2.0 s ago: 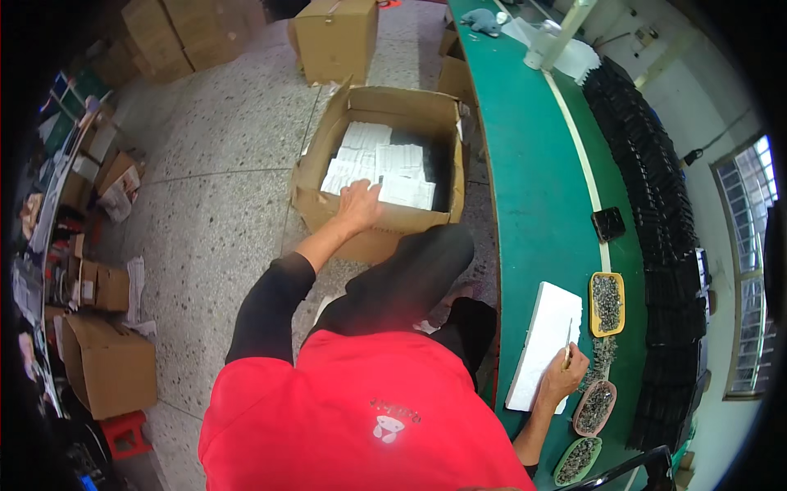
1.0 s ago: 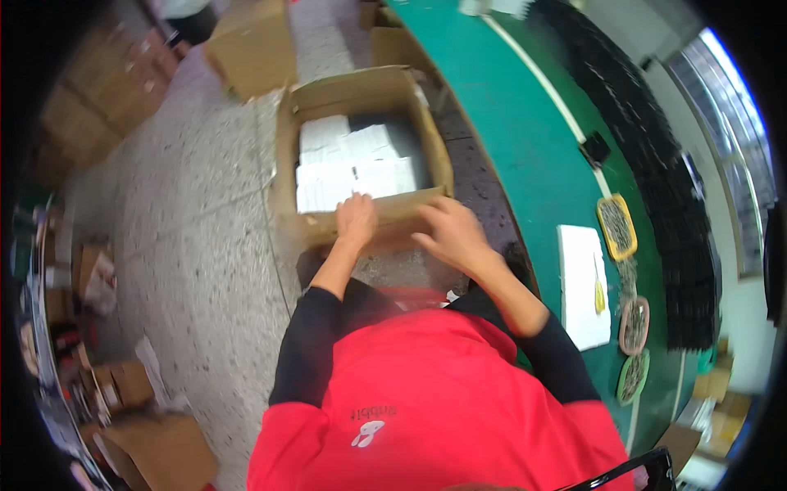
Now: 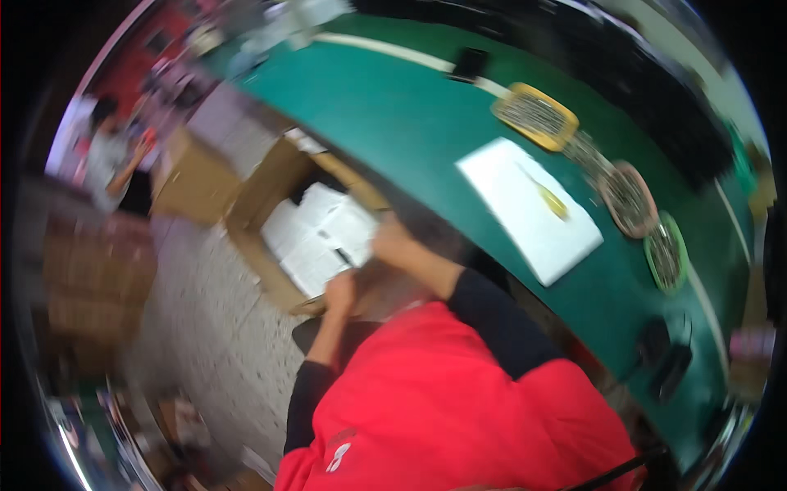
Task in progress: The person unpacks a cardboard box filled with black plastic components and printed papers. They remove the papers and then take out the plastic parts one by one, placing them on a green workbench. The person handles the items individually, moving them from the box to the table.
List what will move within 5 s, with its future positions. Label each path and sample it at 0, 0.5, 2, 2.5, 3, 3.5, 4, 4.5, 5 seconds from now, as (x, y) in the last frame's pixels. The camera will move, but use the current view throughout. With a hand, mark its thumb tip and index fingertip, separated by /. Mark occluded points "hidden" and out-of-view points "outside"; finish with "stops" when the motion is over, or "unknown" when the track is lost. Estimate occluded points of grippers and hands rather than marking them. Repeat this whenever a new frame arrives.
large open cardboard box: (310, 227) (305, 244) (287, 229) stops
flat black plastic panel: hidden hidden hidden (347, 174) (327, 179) (324, 192) (323, 191) (325, 191) (330, 196)
left hand: (350, 278)/(350, 281) (382, 300)/(381, 303) (341, 266)/(321, 254) (342, 268)/(322, 254) (344, 267)/(323, 252) (344, 266)/(322, 253) (343, 267)/(322, 252) (336, 265)/(318, 252) (347, 265)/(333, 252)
right hand: (380, 249)/(382, 251) (415, 270)/(414, 265) (369, 179)/(375, 180) (342, 177)/(353, 179) (323, 178)/(330, 187) (319, 194)/(327, 199) (316, 198)/(327, 197) (320, 199)/(329, 198) (327, 207)/(334, 201)

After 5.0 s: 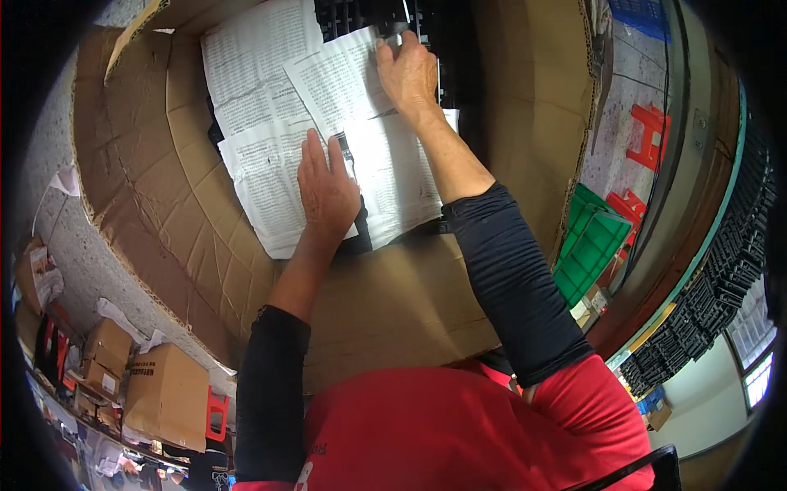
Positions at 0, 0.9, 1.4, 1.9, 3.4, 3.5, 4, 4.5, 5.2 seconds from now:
flat black plastic panel: (393, 17) (402, 17) (428, 27) (425, 24) (370, 23) (360, 25) (358, 27) (361, 24) (375, 9)
printed paper sheet: (396, 174) (397, 191) (405, 187) stops
left hand: (344, 175)/(332, 140) (352, 199)/(341, 166) (352, 200)/(343, 167) (355, 196)/(345, 167) (376, 58)/(355, 47) (376, 57)/(355, 45) (372, 59)/(353, 46) (377, 63)/(359, 46) (382, 58)/(365, 36)
right hand: (380, 46)/(397, 38) (432, 125)/(435, 113) (438, 49)/(430, 61) (444, 35)/(438, 57) (449, 48)/(453, 52) (457, 55)/(465, 58) (459, 52)/(469, 59) (458, 49)/(469, 53) (487, 38)/(489, 44)

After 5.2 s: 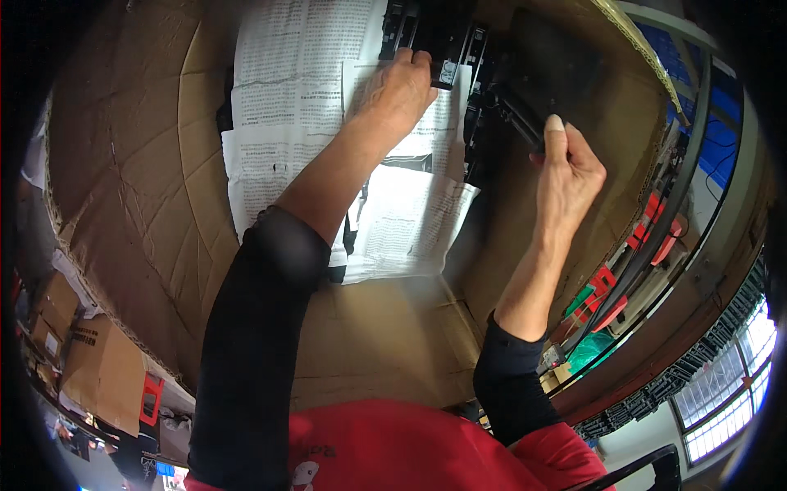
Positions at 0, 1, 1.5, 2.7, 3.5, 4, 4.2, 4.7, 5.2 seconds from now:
flat black plastic panel: (544, 80) (508, 61) (504, 59) (511, 45) (508, 45) (510, 44) (508, 44) (508, 43) (514, 44)
left hand: (428, 90)/(419, 61) (425, 90)/(421, 63) (425, 90)/(420, 61) (417, 82)/(422, 65) (415, 83)/(423, 62) (412, 82)/(422, 62) (410, 86)/(421, 67) (411, 82)/(421, 59) (417, 81)/(422, 61)
right hand: (553, 119)/(548, 123) (549, 77)/(546, 104) (553, 76)/(553, 105) (547, 56)/(537, 84) (544, 54)/(535, 71) (545, 53)/(533, 72) (545, 53)/(535, 76) (546, 52)/(535, 69) (542, 49)/(543, 81)

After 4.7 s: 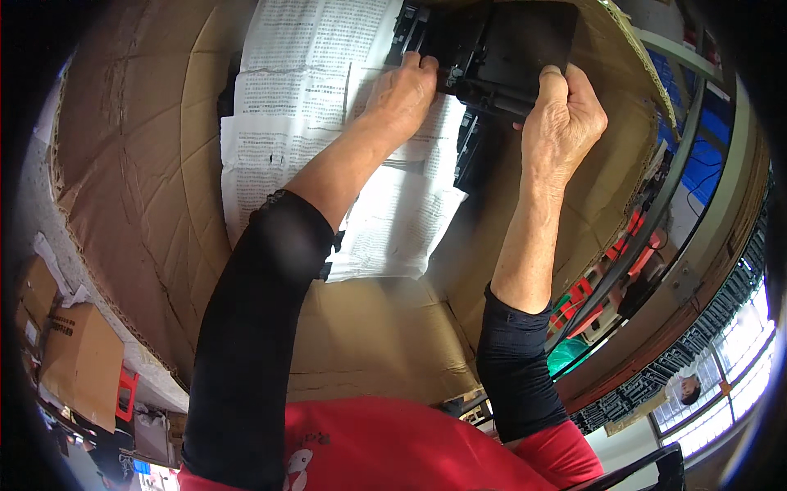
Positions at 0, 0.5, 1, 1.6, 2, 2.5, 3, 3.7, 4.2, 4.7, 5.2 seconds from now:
large open cardboard box: (348, 200) (348, 200) (348, 200) (348, 200) (348, 200) (348, 200) (348, 200) (348, 200) (382, 259) (395, 277) (392, 291)
flat black plastic panel: (455, 42) (459, 42) (459, 44) (457, 42) (456, 41) (450, 45) (435, 40) stops
flat black plastic panel: (519, 59) (527, 61) (530, 65) (529, 60) (531, 58) (530, 61) (477, 75) (406, 213) (363, 305) (372, 311) (374, 310)
left hand: (415, 85)/(428, 64) (420, 85)/(428, 66) (419, 82)/(429, 64) (419, 83)/(426, 66) (420, 86)/(428, 64) (414, 97)/(422, 59) (415, 174)/(409, 155) (372, 315)/(358, 291) (378, 371)/(341, 358) (357, 371)/(341, 361) (357, 368)/(344, 357)
right hand: (553, 71)/(541, 86) (552, 69)/(548, 98) (560, 76)/(548, 101) (563, 69)/(546, 91) (557, 61)/(548, 53) (554, 62)/(544, 61) (501, 82)/(503, 81) (424, 222)/(427, 220) (389, 319)/(389, 309) (386, 329)/(394, 312) (391, 325)/(397, 310)

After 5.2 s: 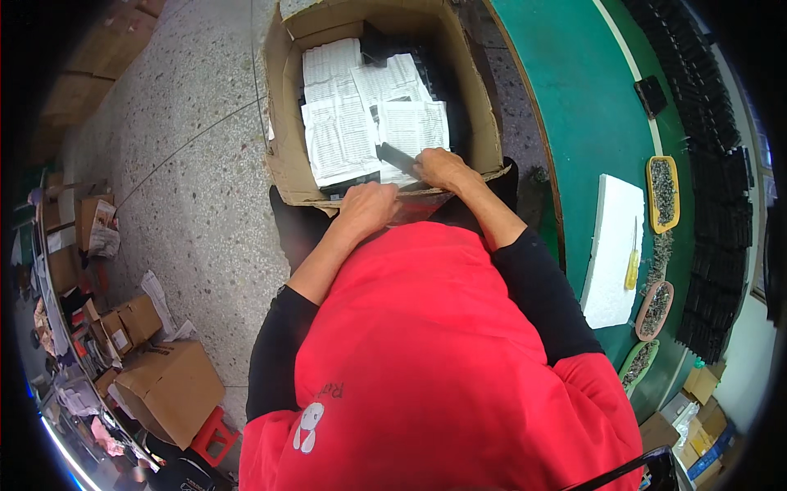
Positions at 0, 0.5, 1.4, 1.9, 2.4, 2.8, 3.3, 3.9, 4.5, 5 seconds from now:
flat black plastic panel: (375, 44) (375, 44) (375, 44) (375, 44) (375, 44) (375, 44) (376, 67) (361, 98) (361, 141) (365, 160)
flat black plastic panel: (400, 161) (402, 160) (403, 159) (401, 157) (394, 129) (405, 115) (396, 162) (383, 179) (388, 193) (392, 204)
left hand: (397, 204)/(386, 200) (397, 204)/(387, 199) (399, 207)/(387, 201) (411, 207)/(397, 195) (366, 118)/(363, 124) (368, 80)/(352, 83) (363, 63)/(363, 70) (337, 116)/(334, 118) (337, 158)/(337, 156) (340, 175)/(345, 172)
right hand: (416, 168)/(424, 169) (419, 167)/(427, 169) (418, 167)/(426, 169) (417, 165)/(424, 169) (417, 137)/(421, 140) (426, 123)/(425, 126) (416, 162)/(413, 166) (402, 187)/(406, 191) (408, 200)/(412, 200) (418, 201)/(411, 195)

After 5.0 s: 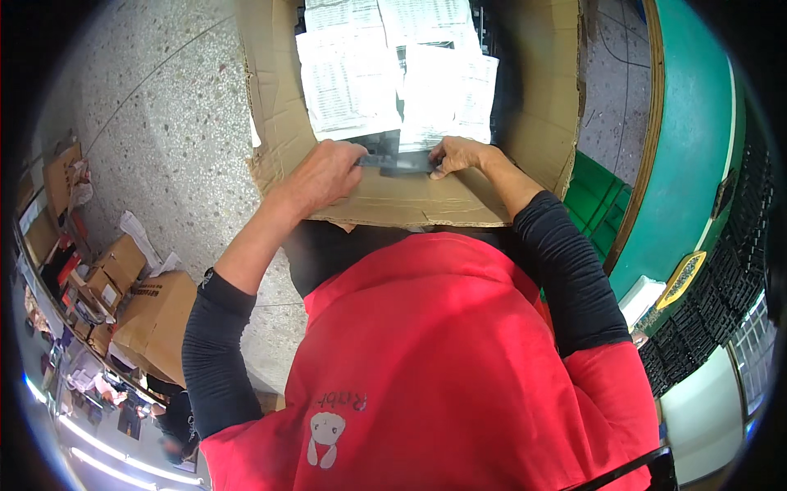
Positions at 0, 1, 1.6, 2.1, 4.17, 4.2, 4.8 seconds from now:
flat black plastic panel: (396, 161) (421, 183) (427, 186) stops
left hand: (356, 165)/(363, 156) (368, 195)/(373, 195) (395, 202)/(379, 191) (388, 212)/(369, 212) (384, 202)/(380, 197) stops
right hand: (440, 176)/(430, 160) (450, 161)/(434, 162) (439, 174)/(437, 164) (439, 176)/(439, 166) (445, 172)/(446, 169) stops

